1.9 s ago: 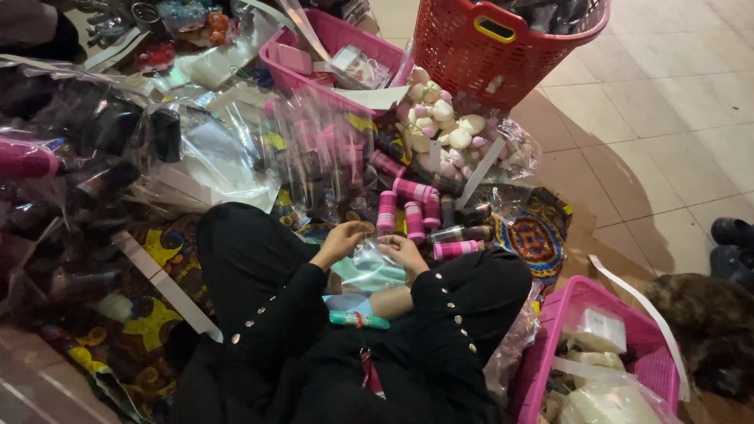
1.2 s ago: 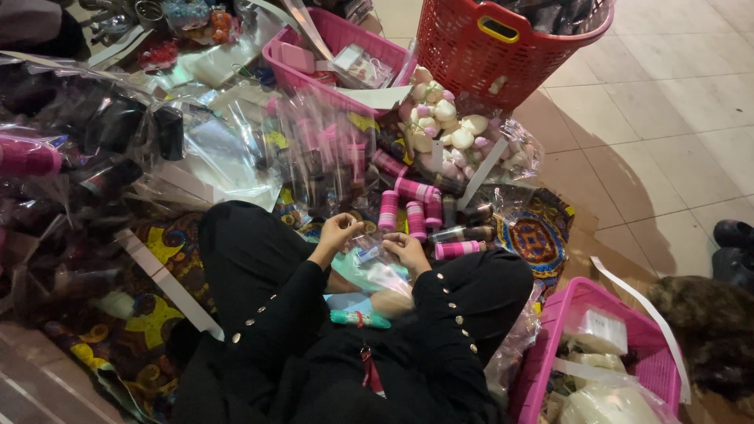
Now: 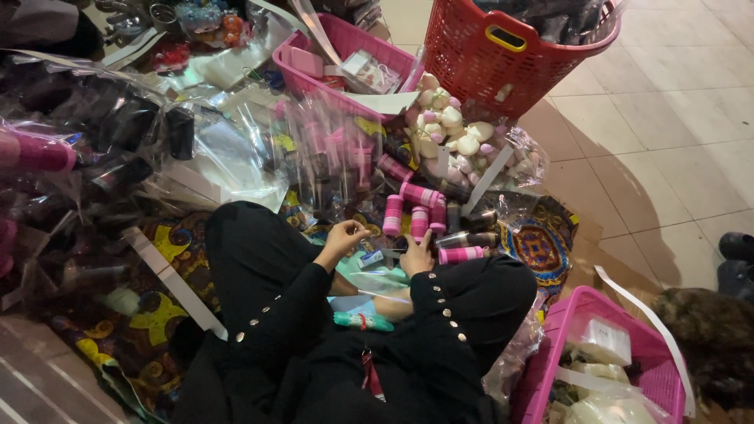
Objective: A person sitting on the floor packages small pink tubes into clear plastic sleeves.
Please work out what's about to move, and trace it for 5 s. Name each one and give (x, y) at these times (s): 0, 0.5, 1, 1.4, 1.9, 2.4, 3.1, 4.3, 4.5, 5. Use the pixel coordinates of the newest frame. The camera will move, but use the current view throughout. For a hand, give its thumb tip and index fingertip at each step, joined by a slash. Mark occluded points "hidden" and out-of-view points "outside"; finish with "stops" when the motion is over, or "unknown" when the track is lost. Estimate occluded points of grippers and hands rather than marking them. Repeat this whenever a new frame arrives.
pink tube: (419, 224) (418, 226) (411, 225) (407, 221) (380, 230) (377, 257) (401, 229) (389, 242) (380, 251) (364, 270)
clear plastic sleeve: (378, 270) (379, 270) (376, 273) (373, 278) (374, 281) (372, 281) (382, 275) (369, 283) (365, 287) (354, 286)
left hand: (371, 233)/(365, 231) (371, 233)/(367, 231) (370, 239)/(366, 236) (371, 240)/(366, 236) (378, 227)/(374, 234) (384, 246)/(379, 260) (384, 250)/(378, 241) stops
right hand: (405, 256)/(405, 235) (404, 247)/(407, 237) (416, 232)/(425, 227) (422, 229)/(418, 222) (398, 236)/(393, 230) (391, 232)/(383, 228) (415, 222)/(418, 215) (398, 228)/(398, 222) (388, 235)/(389, 233) (384, 241)/(379, 250)

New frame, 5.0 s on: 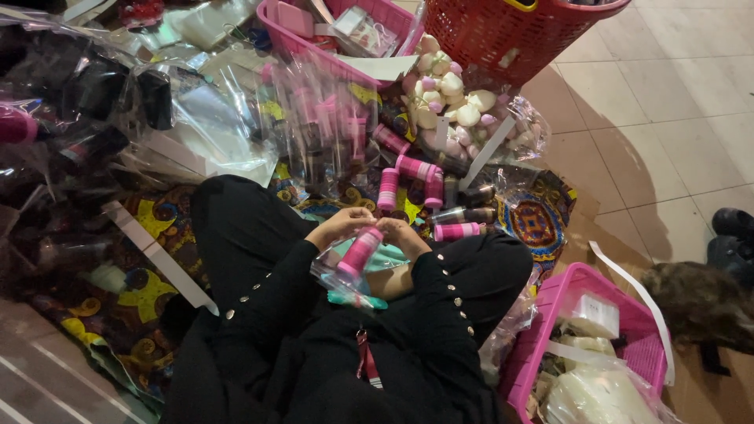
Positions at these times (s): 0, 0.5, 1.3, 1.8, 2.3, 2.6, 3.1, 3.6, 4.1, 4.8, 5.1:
pink tube: (360, 251) (360, 253) (398, 208) (395, 206) (399, 206) (391, 211) (394, 206) (391, 206) (374, 204) (372, 202) (365, 200)
clear plastic sleeve: (350, 266) (350, 268) (372, 203) (368, 202) (372, 200) (369, 204) (368, 196) (368, 193) (351, 192) stops
left hand: (379, 223)/(377, 219) (380, 222)/(377, 219) (310, 173)/(328, 171) (332, 182)/(331, 183) (334, 184)/(329, 189) (345, 185)/(337, 183) (325, 175)/(331, 178) (338, 181)/(338, 181) (354, 189)/(348, 186) (358, 190)/(350, 188) (362, 190)/(352, 189)
right hand: (381, 220)/(376, 229) (366, 245)/(366, 227) (409, 204)/(415, 209) (406, 203)/(414, 207) (412, 202)/(416, 205) (408, 204)/(413, 208) (414, 201)/(415, 210) (413, 200)/(412, 209) (391, 204)/(394, 204) (379, 221)/(390, 209) (377, 221)/(384, 207)

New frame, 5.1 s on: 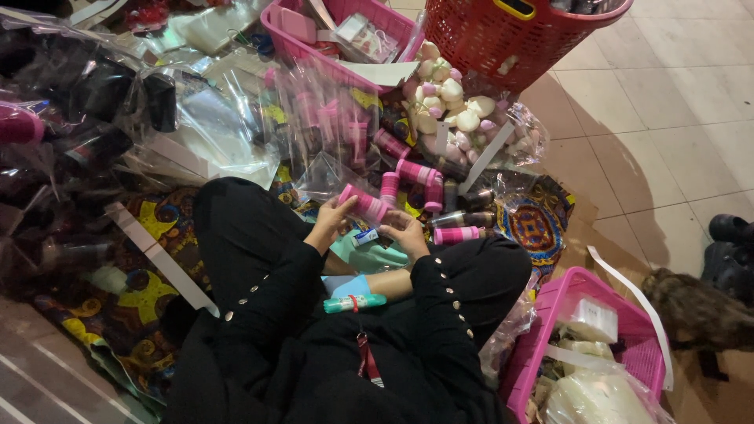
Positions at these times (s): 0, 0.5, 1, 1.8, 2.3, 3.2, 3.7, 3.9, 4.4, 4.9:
pink tube: (364, 204) (356, 200) (344, 194) (353, 203) (357, 212) (367, 205) (366, 207) (362, 208) (361, 210) (354, 216)
clear plastic sleeve: (349, 194) (351, 197) (344, 194) (353, 203) (360, 214) (371, 211) (370, 212) (368, 213) (367, 214) (363, 222)
left hand: (361, 194)/(351, 193) (349, 184)/(342, 188) (332, 179)/(328, 183) (343, 186)/(340, 190) (357, 195)/(352, 202) (335, 181)/(337, 183) (338, 189)/(337, 191) (338, 186)/(336, 189) (333, 184)/(330, 195) (343, 187)/(337, 197)
right hand: (376, 225)/(383, 211) (375, 229)/(378, 203) (407, 207)/(391, 201) (379, 229)/(376, 210) (374, 233)/(376, 221) (383, 224)/(387, 217) (381, 228)/(384, 218) (381, 228)/(386, 221) (378, 230)/(382, 223) (374, 238)/(375, 230)

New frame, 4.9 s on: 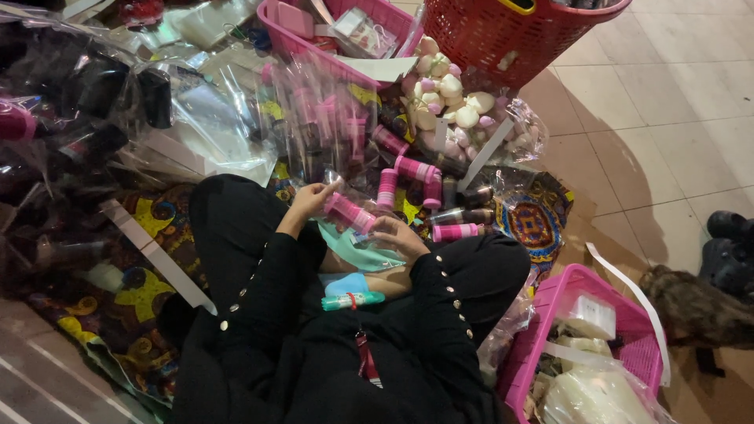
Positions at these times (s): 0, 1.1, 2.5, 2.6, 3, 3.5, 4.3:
pink tube: (350, 213) (353, 201) (353, 204) (354, 205) (345, 200) (312, 165) (298, 178)
clear plastic sleeve: (359, 219) (367, 213) (358, 207) (358, 208) (354, 206) (318, 143) (296, 154)
left hand: (339, 184)/(333, 194) (327, 185)/(326, 183) (335, 178)/(335, 184) (341, 181)/(338, 187) (353, 188)/(342, 192) (304, 170)/(302, 175) (331, 181)/(309, 173)
right hand: (370, 235)/(371, 227) (373, 230)/(378, 207) (374, 229)/(379, 208) (374, 230)/(378, 208) (379, 225)/(380, 200) (413, 207)/(416, 196) (396, 207)/(397, 198)

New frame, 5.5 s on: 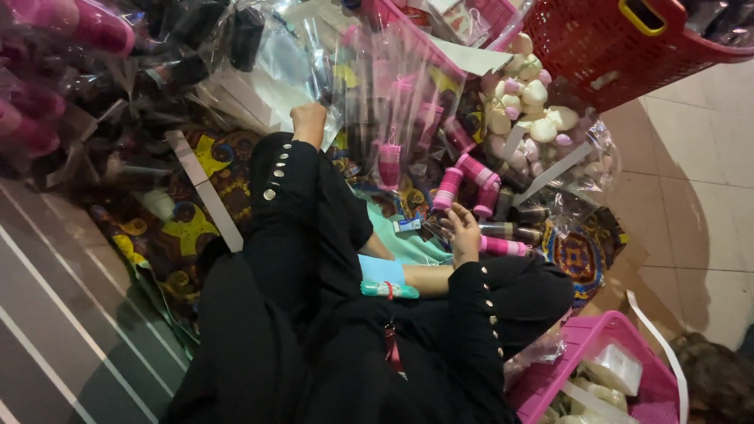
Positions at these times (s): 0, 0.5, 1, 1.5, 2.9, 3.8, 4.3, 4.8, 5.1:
clear plastic sleeve: (313, 71) (312, 79) (312, 75) (314, 73) (417, 185) (418, 190) (418, 199) (419, 217) (422, 224)
dark brown tube: hidden hidden hidden hidden hidden hidden (449, 139) (455, 160) (467, 181)
left hand: (311, 116)/(317, 120) (315, 123)/(320, 127) (312, 119)/(318, 123) (309, 95)/(307, 87) (398, 168)/(397, 154) (413, 167)/(420, 154) (413, 171)/(418, 161) (415, 181)/(417, 173) (413, 184)/(415, 174)
right hand: (450, 211)/(453, 203) (446, 211)/(452, 203) (447, 211)/(453, 203) (448, 211)/(455, 202) (452, 179)/(458, 165) (444, 137)/(457, 118) (447, 153)/(454, 131) (460, 182)/(468, 162) (477, 198)/(474, 178)

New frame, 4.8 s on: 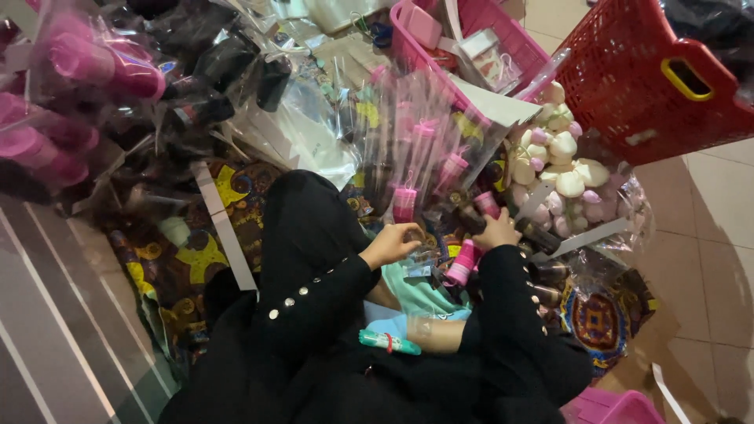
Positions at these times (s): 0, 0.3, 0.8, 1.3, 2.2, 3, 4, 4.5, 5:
clear plastic sleeve: (422, 283) (425, 289) (433, 312) (431, 306) (426, 315) (428, 322) stops
dark brown tube: (469, 216) (480, 239) (499, 263) (441, 280) stops
left hand: (422, 242)/(426, 234) (421, 245)/(424, 234) (430, 273)/(426, 268) (447, 269)/(434, 257) (442, 296)/(443, 267) (444, 296)/(443, 271) (445, 297)/(444, 277) (445, 294)/(438, 275) (445, 290)/(430, 269)
right hand: (472, 240)/(483, 219) (489, 259)/(487, 236) (476, 269)/(509, 257) (433, 296)/(446, 271) (434, 296)/(450, 270) (435, 290)/(446, 264) (434, 289)/(444, 265) (433, 289)/(442, 265) (441, 284)/(446, 265)

